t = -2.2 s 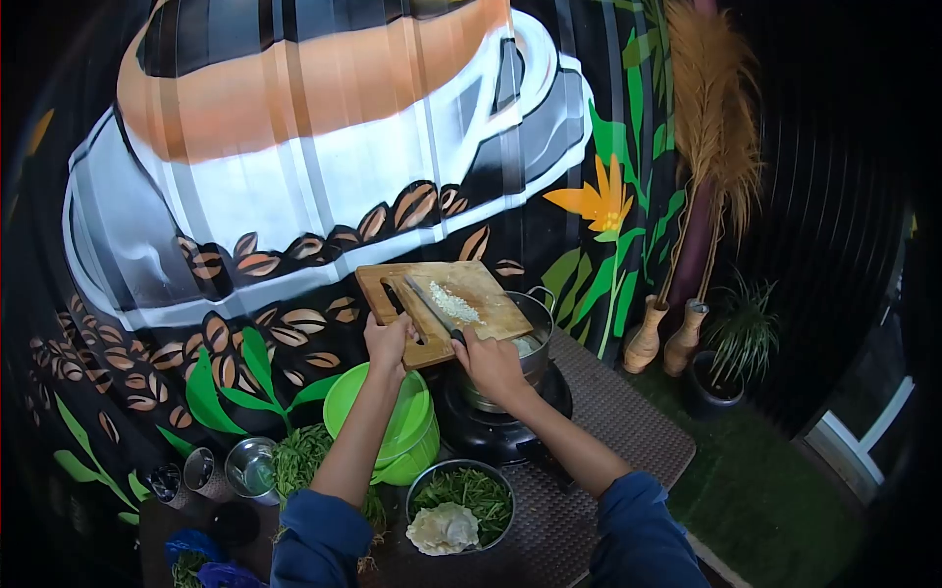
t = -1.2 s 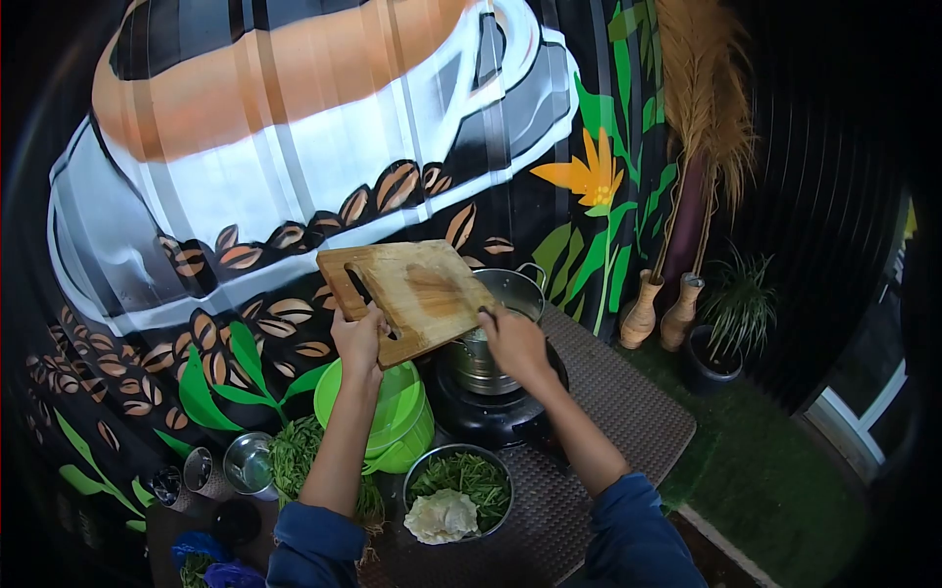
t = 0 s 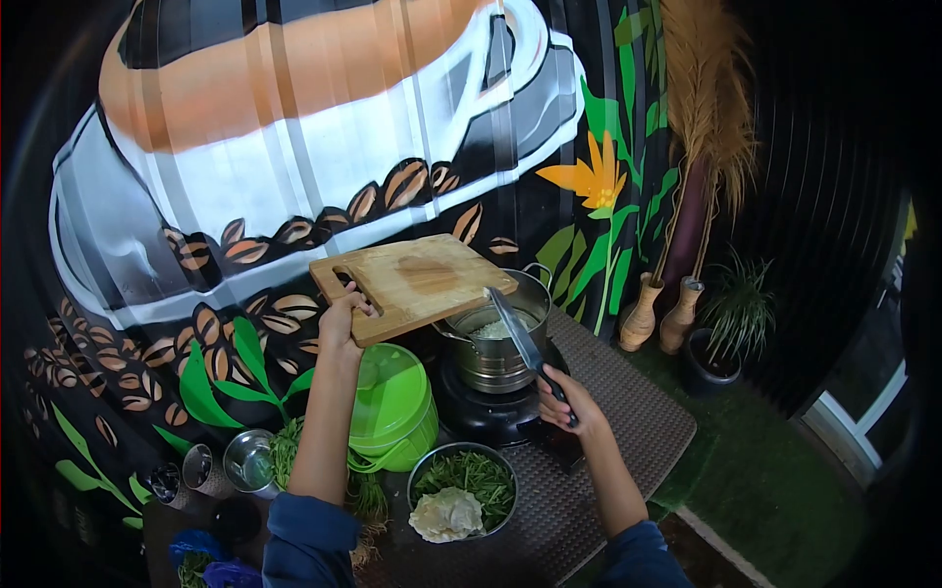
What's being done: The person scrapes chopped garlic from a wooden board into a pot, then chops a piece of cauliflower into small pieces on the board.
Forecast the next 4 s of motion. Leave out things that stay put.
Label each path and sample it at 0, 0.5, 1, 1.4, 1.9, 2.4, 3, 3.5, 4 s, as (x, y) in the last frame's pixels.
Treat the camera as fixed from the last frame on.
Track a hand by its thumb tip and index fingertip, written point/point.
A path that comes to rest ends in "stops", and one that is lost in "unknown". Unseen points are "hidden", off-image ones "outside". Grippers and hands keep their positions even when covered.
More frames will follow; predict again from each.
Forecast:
wooden cutting board: (414, 284) (414, 283) (397, 281) (388, 275) (388, 382) (421, 572) outside outside outside
black-handled kitchen knife: (527, 348) (462, 332) (469, 311) (518, 299) (552, 328) (584, 547) outside outside outside
left hand: (366, 301)/(352, 280) (379, 290)/(363, 272) (369, 284)/(357, 267) (371, 288)/(358, 269) (333, 402)/(321, 365) (372, 562)/(368, 533) outside/(380, 571) outside/(424, 573) (429, 535)/(434, 528)
right hand: (551, 361)/(552, 387) (478, 358)/(496, 350) (492, 332)/(507, 336) (525, 325)/(533, 331) (541, 372)/(546, 366) (547, 565)/(556, 574) outside outside outside

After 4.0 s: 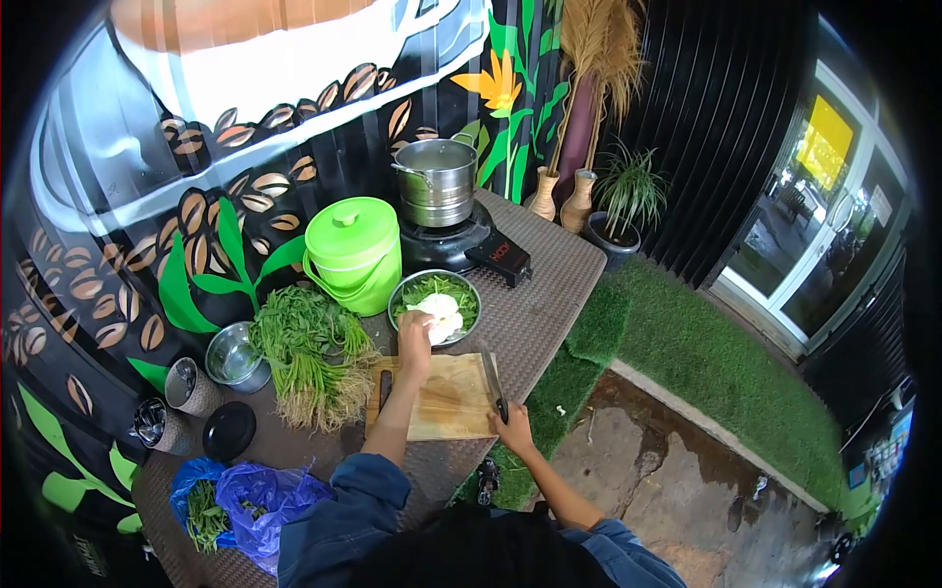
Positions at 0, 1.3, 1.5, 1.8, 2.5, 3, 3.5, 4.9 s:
black-handled kitchen knife: (495, 388) (500, 374) (495, 372) (460, 397) (456, 389) (452, 382) (454, 382) (491, 366)
cauliflower piece: (428, 322) (466, 385) (455, 382) (468, 361) (466, 361) (464, 359) (467, 363) (453, 373)
left hand: (428, 323)/(431, 312) (477, 385)/(471, 368) (468, 374)/(460, 353) (459, 378)/(455, 355) (460, 378)/(453, 358) (456, 373)/(449, 354) (459, 376)/(450, 357) (462, 364)/(456, 361)
right hand: (491, 411)/(499, 405) (508, 390)/(511, 389) (502, 399)/(511, 395) (476, 412)/(498, 379) (473, 412)/(485, 381) (466, 407)/(481, 379) (467, 403)/(483, 379) (508, 374)/(496, 392)

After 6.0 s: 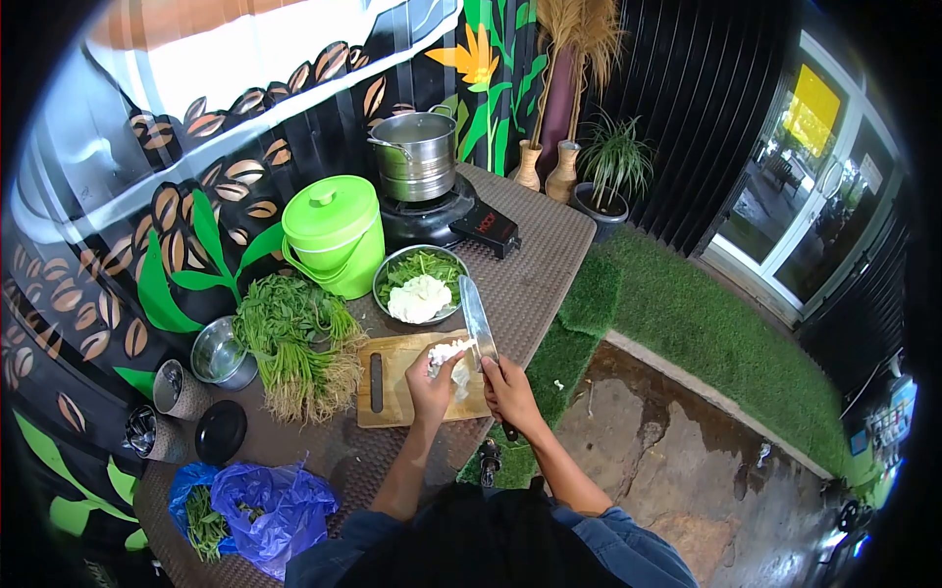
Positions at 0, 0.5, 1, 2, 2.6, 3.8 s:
black-handled kitchen knife: (483, 344) (484, 347) (485, 344) (482, 350) (476, 354) (422, 356)
cauliflower piece: (450, 357) (453, 355) (459, 352) (464, 365) (452, 370) (428, 359)
left hand: (458, 349)/(455, 342) (459, 346)/(454, 343) (468, 344)/(462, 345) (462, 360)/(464, 347) (461, 364)/(458, 356) (422, 361)/(418, 352)
right hand: (487, 354)/(490, 376) (483, 353)/(487, 373) (484, 350)/(489, 370) (474, 350)/(487, 379) (472, 352)/(483, 378) (443, 378)/(438, 356)

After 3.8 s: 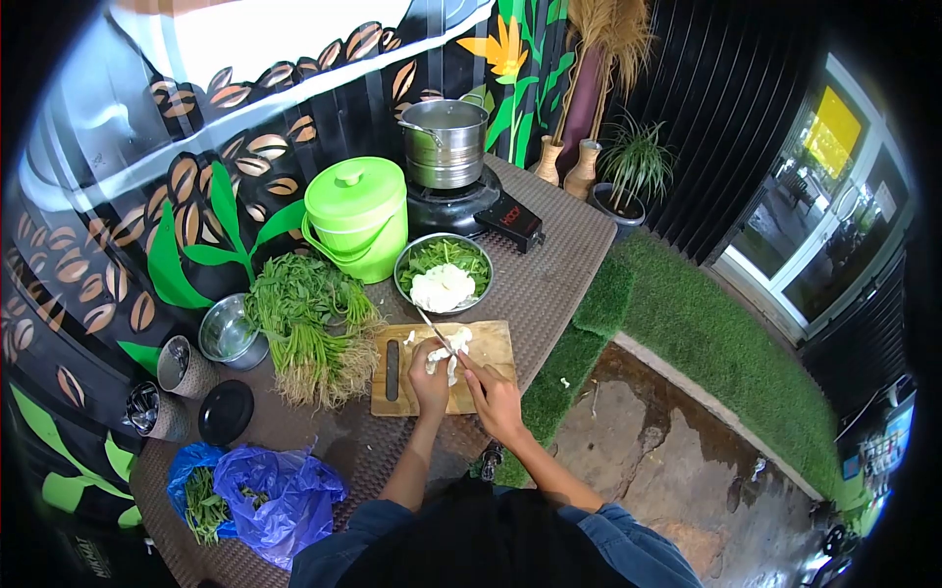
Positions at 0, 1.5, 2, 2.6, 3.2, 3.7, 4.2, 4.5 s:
black-handled kitchen knife: (449, 347) (452, 365) (466, 352) (443, 367) (395, 414) (331, 456) (321, 453) (326, 438)
cauliflower piece: (450, 350) (433, 369) (435, 362) stops
small cauliflower scrap: (411, 337) (411, 337) (411, 335) hidden hidden (298, 459) hidden hidden
left hand: (445, 352)/(442, 342) (443, 365)/(431, 358) (416, 336)/(410, 334) (415, 366)/(415, 355) (387, 404)/(396, 394) (293, 454)/(300, 448) (264, 479)/(262, 477) (274, 474)/(272, 474)
right hand: (469, 371)/(465, 349) (459, 379)/(465, 353) (473, 366)/(473, 347) (455, 388)/(454, 363) (405, 421)/(397, 394) (322, 471)/(324, 451) (316, 468)/(320, 464) (325, 460)/(323, 458)

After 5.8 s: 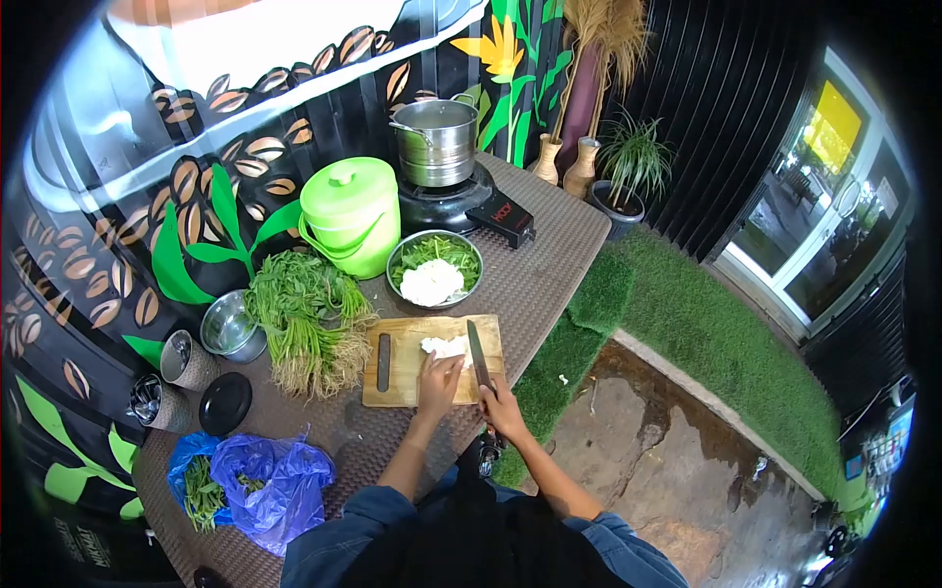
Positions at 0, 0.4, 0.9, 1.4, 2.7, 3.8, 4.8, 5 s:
black-handled kitchen knife: (480, 365) (472, 360) (468, 355) (463, 358) (463, 355) (460, 361) (483, 369) (491, 360)
cauliflower piece: (446, 350) (444, 354) (447, 349) (447, 348) (446, 349) (440, 351) (410, 297) (422, 252)
left hand: (466, 363)/(463, 357) (441, 342)/(434, 334) (446, 343)/(437, 332) (446, 345)/(435, 333) (445, 344)/(433, 337) (445, 344)/(431, 336) (416, 291)/(405, 288) (422, 257)/(413, 254)
right hand: (483, 384)/(481, 377) (479, 382)/(481, 380) (481, 378)/(484, 368) (475, 381)/(484, 379) (470, 369)/(478, 369) (467, 383)/(474, 378) (492, 382)/(496, 393) (498, 374)/(501, 386)

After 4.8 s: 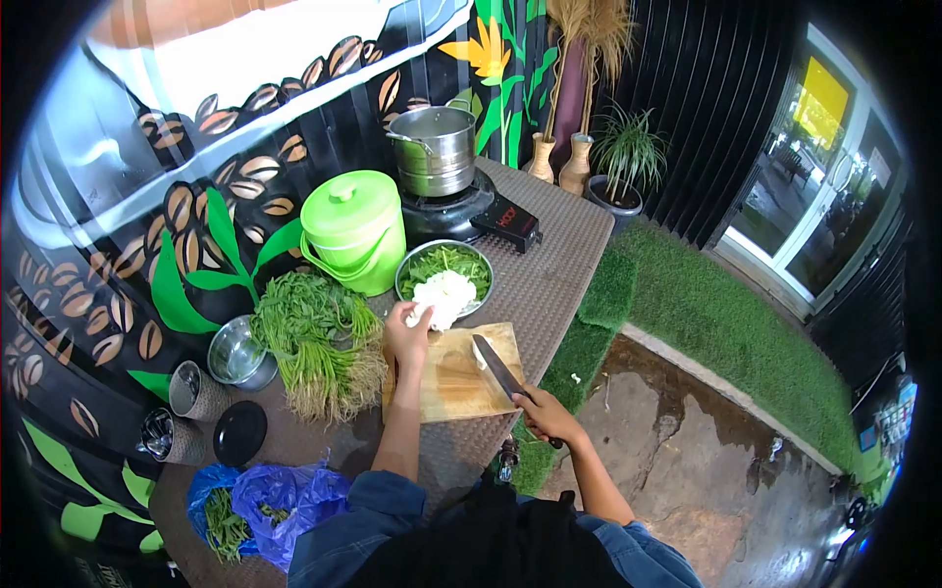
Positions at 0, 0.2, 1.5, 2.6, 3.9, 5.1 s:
black-handled kitchen knife: (506, 381) (514, 370) (530, 381) (498, 372) (489, 360) (487, 364)
cauliflower piece: (422, 312) (432, 265) (451, 284) stops
left hand: (430, 306)/(418, 304) (434, 271)/(425, 268) (474, 350)/(476, 341) (470, 366)/(476, 353) stops
right hand: (517, 393)/(521, 404) (522, 385)/(525, 396) (535, 402)/(536, 404) (505, 391)/(514, 394) (494, 379)/(504, 379) (485, 387)/(495, 386)

